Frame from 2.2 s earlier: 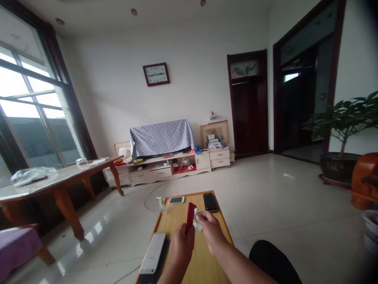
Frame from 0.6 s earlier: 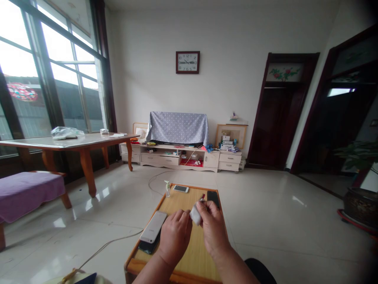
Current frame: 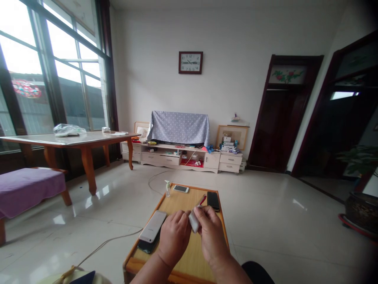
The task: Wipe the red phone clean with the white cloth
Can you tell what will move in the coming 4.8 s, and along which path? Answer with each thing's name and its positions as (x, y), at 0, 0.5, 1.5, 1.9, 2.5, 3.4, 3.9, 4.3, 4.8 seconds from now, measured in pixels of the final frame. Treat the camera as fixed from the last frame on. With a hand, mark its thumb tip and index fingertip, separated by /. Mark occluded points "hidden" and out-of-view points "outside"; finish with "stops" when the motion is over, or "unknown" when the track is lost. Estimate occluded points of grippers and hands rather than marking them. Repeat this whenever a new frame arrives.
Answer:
red phone: (200, 205) (199, 208) (194, 215) (189, 219) (185, 230) (188, 230) (189, 229) (187, 229) (177, 214)
white cloth: (194, 221) (198, 216) (202, 218) (203, 218) (190, 237) (191, 230) (193, 222) (195, 226) (197, 237)
left hand: (188, 221)/(192, 219) (189, 222)/(192, 218) (195, 228)/(194, 232) (192, 226)/(192, 229) (187, 228)/(190, 227) (188, 231)/(188, 233) (187, 231)/(187, 235) (188, 231)/(187, 236) (183, 214)/(184, 223)
right hand: (200, 207)/(200, 213) (202, 205)/(202, 212) (206, 205)/(202, 211) (203, 207)/(200, 207) (188, 217)/(186, 219) (191, 213)/(189, 214) (192, 211)/(191, 213) (194, 207)/(193, 211) (196, 213)/(190, 222)

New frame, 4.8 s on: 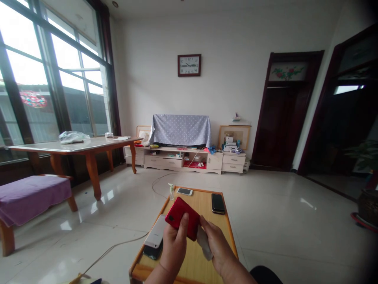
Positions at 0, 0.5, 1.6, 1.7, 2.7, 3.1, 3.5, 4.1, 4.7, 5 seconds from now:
red phone: (182, 219) (193, 216) (200, 215) (198, 220) (199, 225) (197, 227) (200, 229) (204, 230) (204, 225) (202, 217)
white cloth: (204, 242) (212, 238) (193, 228) (197, 220) (209, 210) (200, 220) (207, 216) (212, 212) (214, 207) (215, 214)
right hand: (202, 217)/(196, 226) (209, 217)/(204, 218) (197, 220)/(196, 221) (200, 215)/(199, 216) (209, 205)/(207, 209) (201, 216)/(200, 218) (206, 212)/(205, 216) (212, 208)/(211, 211) (219, 203)/(217, 205) (220, 205)/(217, 211)

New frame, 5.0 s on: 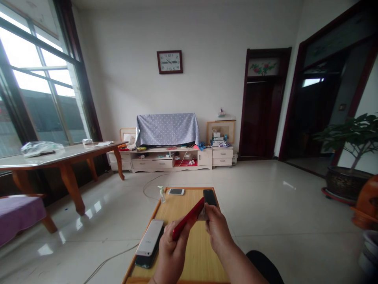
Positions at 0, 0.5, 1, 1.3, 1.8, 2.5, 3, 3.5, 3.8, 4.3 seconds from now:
red phone: (188, 219) (185, 211) (190, 241) (187, 225) (187, 230) (186, 235) (186, 235) (188, 229) stops
white cloth: (203, 213) (198, 212) (196, 222) (201, 213) (187, 225) (184, 227) (184, 225) (190, 218) (181, 231) (189, 221)
left hand: (188, 230)/(189, 222) (185, 221)/(187, 215) (190, 223)/(194, 226) (190, 231)/(190, 236) (187, 233)/(186, 241) stops
right hand: (207, 203)/(205, 209) (199, 211)/(198, 216) (197, 219)/(198, 223) (203, 208)/(198, 214) (190, 218)/(197, 230) (189, 220)/(199, 232) (189, 219)/(199, 231) (192, 215)/(200, 227) (187, 222)/(197, 234) (191, 215)/(199, 228)

